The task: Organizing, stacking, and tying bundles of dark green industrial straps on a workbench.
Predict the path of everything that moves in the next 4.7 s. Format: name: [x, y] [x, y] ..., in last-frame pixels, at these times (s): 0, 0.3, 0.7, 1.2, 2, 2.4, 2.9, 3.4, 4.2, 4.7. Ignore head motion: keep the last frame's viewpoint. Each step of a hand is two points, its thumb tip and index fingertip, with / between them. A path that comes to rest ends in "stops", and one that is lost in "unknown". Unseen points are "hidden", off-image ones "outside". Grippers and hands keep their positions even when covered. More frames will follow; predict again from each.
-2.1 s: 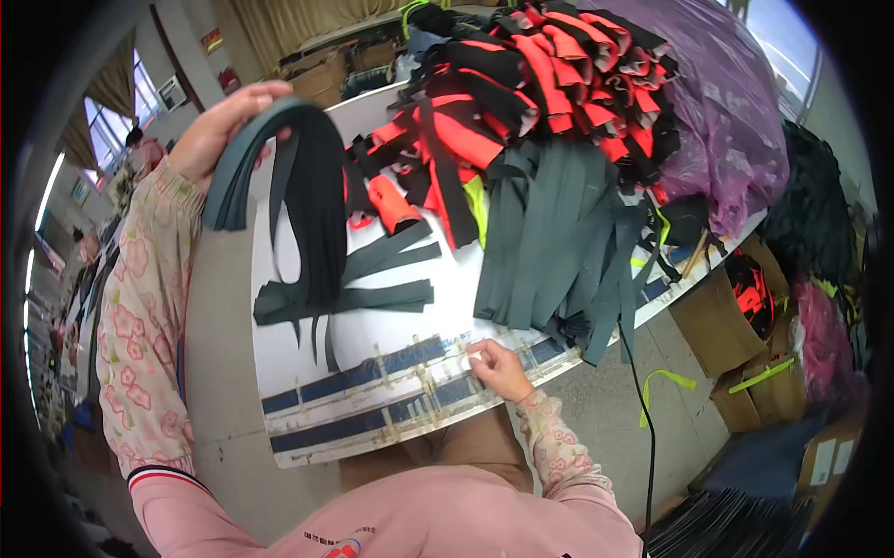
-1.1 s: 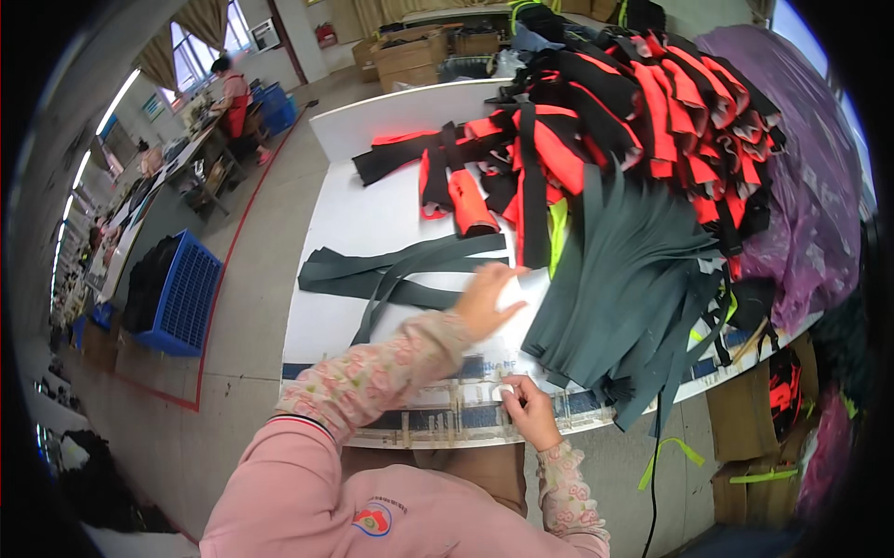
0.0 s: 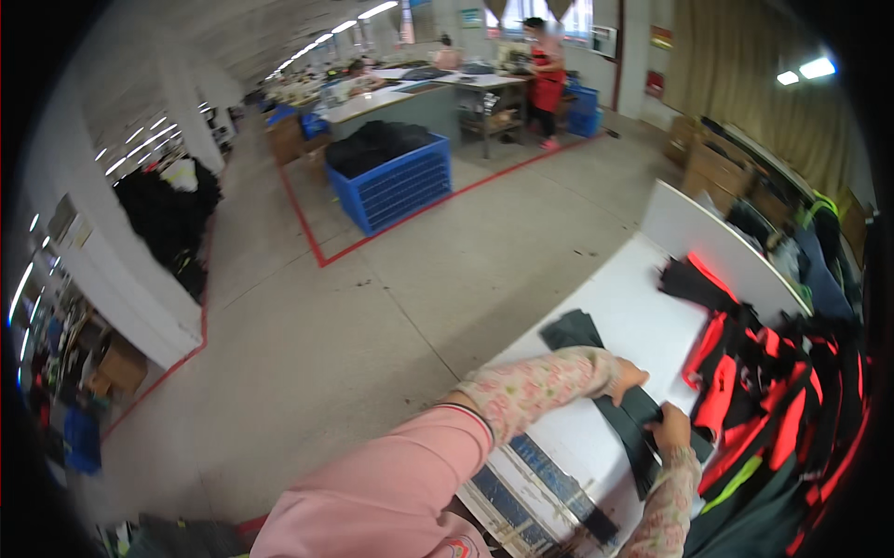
small bundle of dark green straps: [626, 398] [648, 385] [633, 415] [615, 408] [599, 438] [593, 445] [592, 450] [589, 452] [596, 443] [592, 453]
left hand: [614, 407]/[640, 386] [650, 386]/[661, 380] [601, 398]/[640, 391] [593, 391]/[621, 384] [570, 427]/[588, 414] [544, 422]/[563, 405] [528, 414]/[549, 399] [510, 399]/[524, 379] [518, 403]/[517, 382] [522, 408]/[519, 387]
right hand: [648, 429]/[661, 418] [682, 419]/[692, 408] [631, 447]/[650, 428] [614, 447]/[638, 416] [628, 474]/[640, 453] [634, 484]/[645, 466] [627, 500]/[643, 481] [641, 514]/[670, 502] [641, 508]/[655, 500] [549, 424]/[569, 392]

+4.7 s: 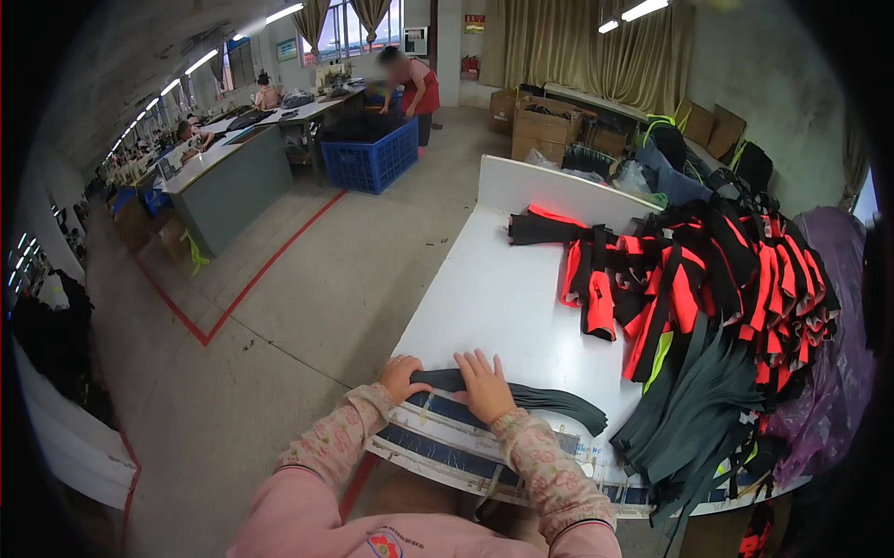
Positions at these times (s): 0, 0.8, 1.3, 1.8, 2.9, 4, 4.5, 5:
small bundle of dark green straps: [510, 395] [456, 395] [474, 437] [487, 451] [490, 446] [495, 461] [493, 463] [490, 469]
left hand: [432, 390]/[420, 374] [430, 401]/[490, 353] [496, 446]/[541, 401] [520, 448]/[555, 411] [523, 447]/[556, 398] [528, 475]/[566, 436] [530, 473]/[570, 426] [537, 469]/[562, 433]
right hand: [461, 390]/[463, 356] [460, 373]/[443, 369] [549, 405]/[566, 331] [544, 422]/[539, 341] [564, 427]/[556, 387] [554, 446]/[570, 413] [558, 436]/[562, 389] [556, 452]/[534, 379]

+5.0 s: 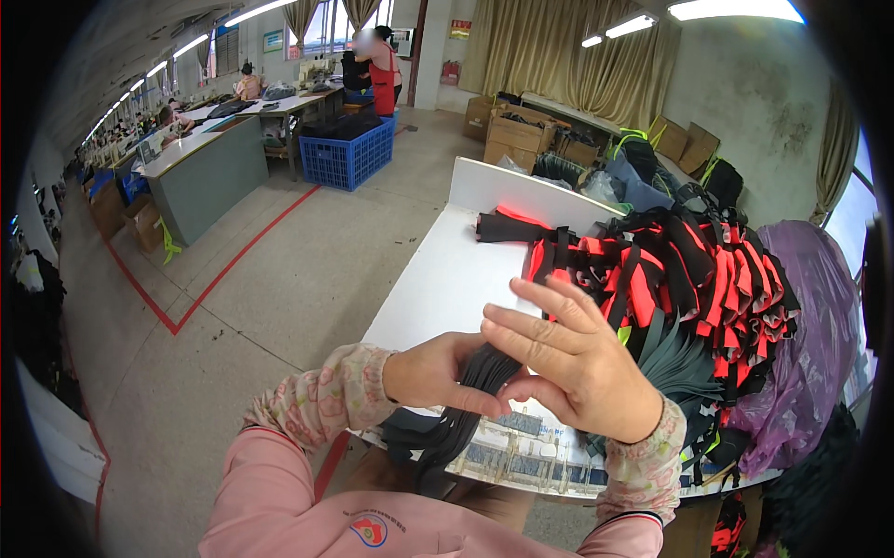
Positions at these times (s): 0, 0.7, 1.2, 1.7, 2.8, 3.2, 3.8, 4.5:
small bundle of dark green straps: [458, 416] [462, 419] [461, 418] [459, 384] [440, 398] stops
left hand: [500, 419]/[521, 389] [507, 416]/[532, 379] [507, 421]/[529, 385] [499, 363]/[493, 346] [365, 385]/[368, 370] [360, 370]/[365, 350] [372, 363]/[365, 354] [363, 369]/[352, 352]
right hand: [517, 397]/[495, 324] [521, 423]/[487, 323] [516, 411]/[487, 340] [459, 405]/[466, 321] [506, 423]/[516, 413] [534, 421]/[546, 409] [535, 421]/[540, 420] [533, 419]/[537, 418]

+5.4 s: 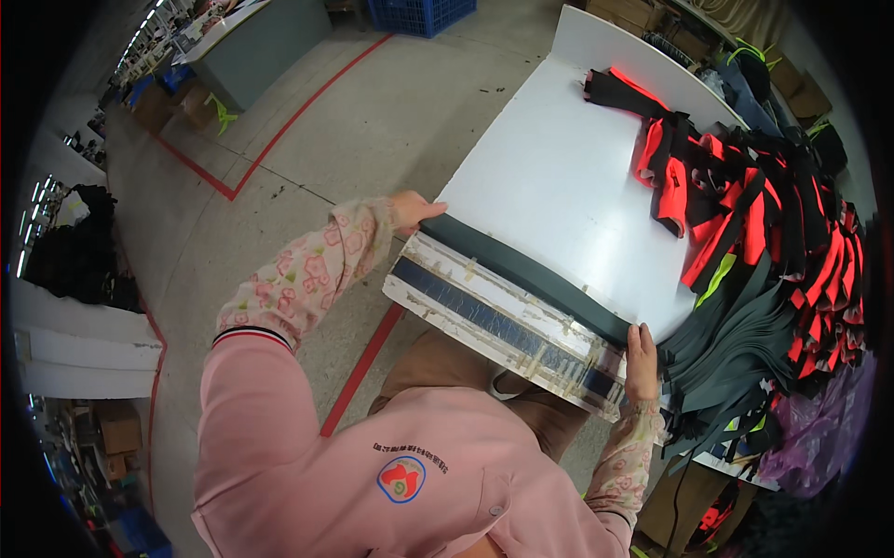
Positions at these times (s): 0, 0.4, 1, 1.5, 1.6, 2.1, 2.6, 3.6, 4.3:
white tailor's chalk: hidden hidden hidden hidden [627, 370] [627, 370] [627, 370] [627, 373] [493, 255]
left hand: [445, 209]/[430, 221] [442, 203]/[432, 223] [435, 200]/[425, 217] [430, 199]/[421, 208] [428, 203]/[422, 196] [476, 265]/[487, 255] [480, 264]/[486, 262] [465, 256]/[475, 251] [475, 260]/[476, 255]
right hand: [636, 328]/[639, 324] [645, 330]/[638, 325] [644, 330]/[626, 325] [647, 332]/[630, 327] [650, 336]/[646, 329] [571, 342]/[589, 310] unknown

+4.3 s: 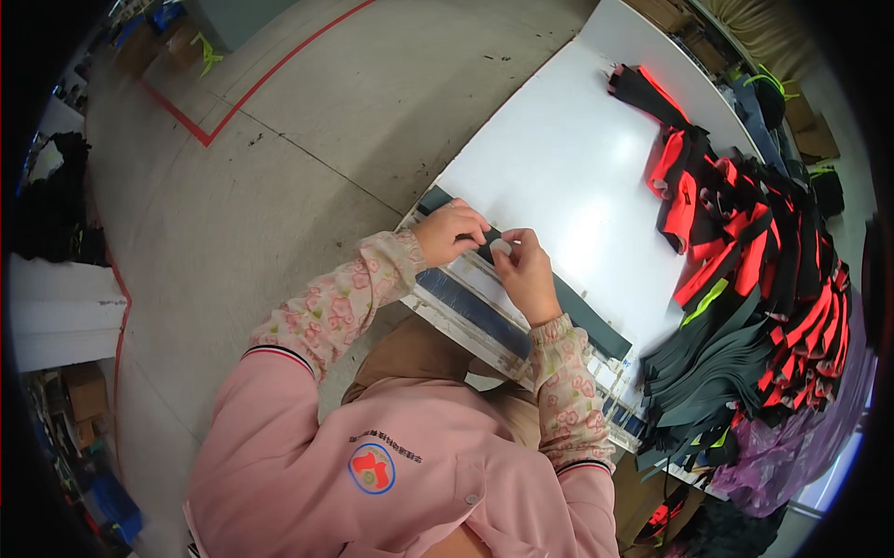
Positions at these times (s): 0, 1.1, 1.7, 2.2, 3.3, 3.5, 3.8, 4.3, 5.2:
white tailor's chalk: [500, 248] [583, 299] [584, 323] [547, 328] [530, 255] [494, 252] [492, 247] [558, 291] [572, 319]
right hand: [498, 253]/[508, 242] [583, 297]/[585, 292] [582, 323]/[588, 318] [545, 330]/[549, 309] [515, 264]/[534, 228] [497, 251]/[503, 245] [494, 247]/[501, 244] [563, 290]/[564, 286] [578, 322]/[578, 316]

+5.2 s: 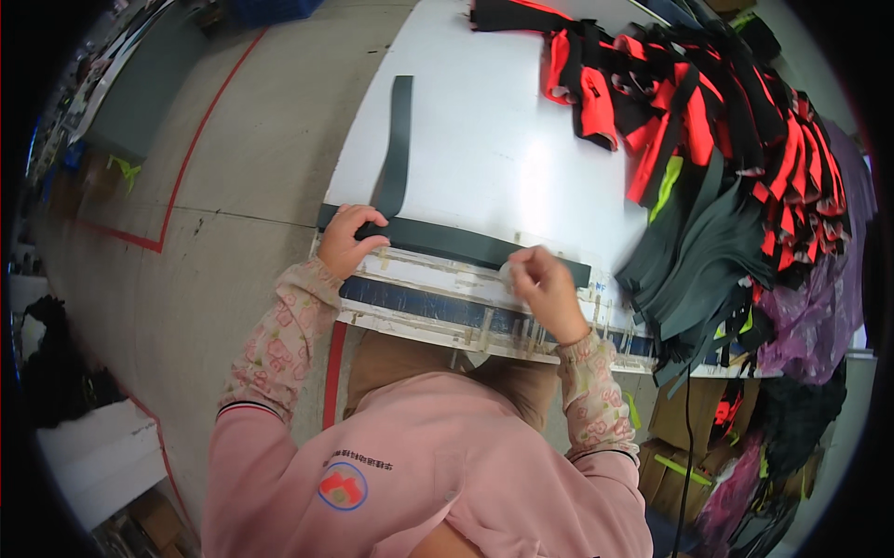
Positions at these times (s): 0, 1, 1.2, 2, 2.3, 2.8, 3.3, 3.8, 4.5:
white tailor's chalk: [508, 271] [403, 243] [486, 243] [528, 267] [478, 302] [400, 240] [447, 240] [525, 268] [467, 223]
left hand: [384, 240]/[380, 224] [390, 234]/[389, 222] [389, 234]/[388, 223] [384, 242]/[382, 222] [383, 230]/[382, 217] [387, 235]/[389, 221] [389, 235]/[391, 222] [384, 244]/[382, 223] [379, 222]/[381, 214]
right hand: [521, 269]/[519, 263] [412, 235]/[417, 228] [488, 239]/[489, 236] [536, 264]/[537, 258] [494, 282]/[489, 257] [402, 237]/[408, 231] [460, 235]/[461, 232] [533, 269]/[536, 264] [469, 229]/[483, 194]

